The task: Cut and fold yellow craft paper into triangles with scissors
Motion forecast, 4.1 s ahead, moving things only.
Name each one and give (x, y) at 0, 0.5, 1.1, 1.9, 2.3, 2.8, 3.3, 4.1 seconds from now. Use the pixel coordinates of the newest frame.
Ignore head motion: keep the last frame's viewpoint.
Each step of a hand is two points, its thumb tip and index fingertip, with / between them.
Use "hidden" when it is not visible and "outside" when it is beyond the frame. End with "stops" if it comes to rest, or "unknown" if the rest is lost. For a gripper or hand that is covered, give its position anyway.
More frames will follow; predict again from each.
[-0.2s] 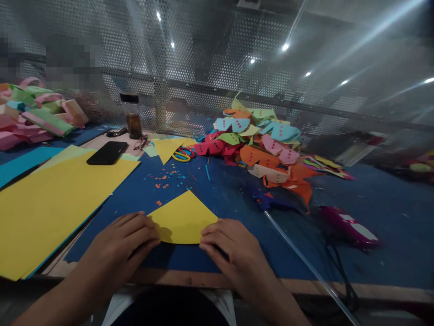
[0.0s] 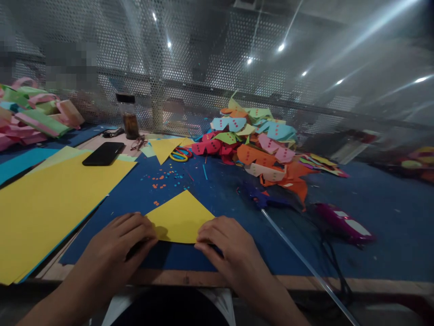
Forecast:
left hand: (155, 235)/(157, 238) (153, 235)/(153, 239) (156, 234)/(155, 237) (160, 234)/(154, 236) (161, 234)/(162, 236) (166, 236)/(164, 239) (166, 234)/(164, 239) (170, 235)/(167, 240)
right hand: (198, 243)/(197, 243) (190, 244)/(192, 245) (188, 241)/(191, 242) (190, 238)/(194, 241) stops

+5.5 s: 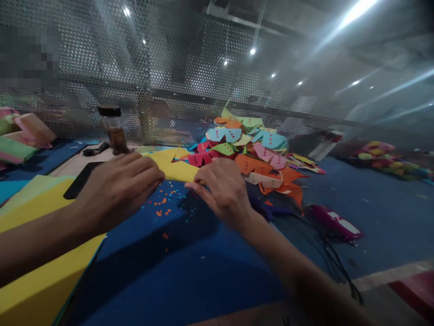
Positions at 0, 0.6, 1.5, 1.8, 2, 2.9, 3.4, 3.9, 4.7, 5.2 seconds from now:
yellow paper triangle: (176, 170) (171, 199) (169, 199) (169, 198) (169, 199) (170, 198) stops
left hand: (161, 182)/(161, 187) (153, 218)/(160, 218) (156, 217)/(156, 220) (155, 215)/(155, 219) (155, 214)/(152, 220) (165, 211)/(162, 216) (164, 212)/(159, 218) stops
right hand: (186, 187)/(193, 187) (180, 216)/(183, 215) (177, 214)/(181, 215) (172, 215)/(176, 215) (170, 214)/(175, 214) (169, 214)/(175, 213) (171, 214)/(176, 213) (174, 213)/(179, 214) (179, 213)/(184, 214) (183, 214)/(188, 214)

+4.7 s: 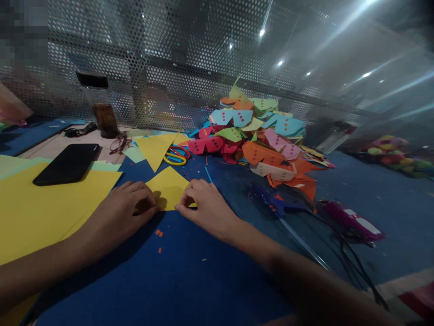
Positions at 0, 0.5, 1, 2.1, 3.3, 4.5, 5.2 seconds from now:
right hand: (177, 206)/(183, 207) (181, 207)/(187, 208) (184, 207)/(190, 208) (191, 208)/(192, 211) (200, 205)/(202, 206) (201, 207)/(205, 208) (207, 206)/(210, 207)

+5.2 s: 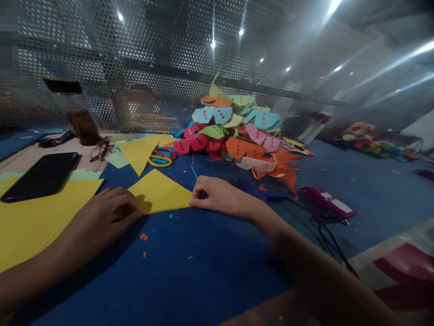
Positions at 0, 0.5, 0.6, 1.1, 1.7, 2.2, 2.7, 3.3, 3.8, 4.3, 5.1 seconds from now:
right hand: (193, 204)/(196, 205) (196, 203)/(199, 204) (197, 203)/(200, 203) (199, 202)/(204, 202) (201, 201)/(207, 202) (204, 200)/(209, 202) (205, 200)/(210, 200) (205, 201)/(214, 200) (209, 201)/(214, 200) (194, 191)/(188, 188) (161, 208)/(167, 207)

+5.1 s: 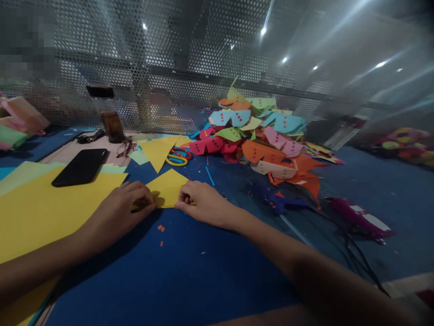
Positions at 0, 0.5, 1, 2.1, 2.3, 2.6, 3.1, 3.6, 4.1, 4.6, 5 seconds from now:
left hand: (156, 203)/(151, 208) (152, 203)/(148, 206) (144, 204)/(140, 207) (142, 204)/(138, 205) (140, 204)/(136, 204) (139, 203)/(135, 203) (135, 202)/(129, 205) (128, 201)/(123, 205) (126, 200)/(114, 205) (143, 202)/(137, 205) (143, 201)/(137, 205)
right hand: (176, 205)/(182, 205) (176, 205)/(183, 205) (176, 204)/(182, 205) (182, 203)/(188, 204) (182, 203)/(188, 204) (182, 203)/(188, 205) (183, 203)/(188, 205) (183, 203)/(188, 205) (183, 203)/(188, 205) (183, 203)/(188, 205) (161, 204)/(168, 204)

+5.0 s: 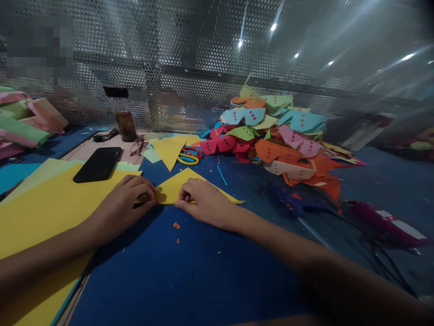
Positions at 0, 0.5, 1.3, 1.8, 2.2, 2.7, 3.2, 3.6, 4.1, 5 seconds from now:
left hand: (158, 199)/(152, 203) (157, 198)/(153, 200) (155, 202)/(163, 205) stops
right hand: (176, 203)/(182, 203) (169, 199)/(175, 203) (172, 199)/(175, 200) (180, 198)/(182, 201) (185, 200)/(185, 202) (190, 201)/(188, 202) (194, 201)/(192, 202) (199, 201)/(196, 202) (201, 202)/(198, 202) (208, 202)/(206, 202)

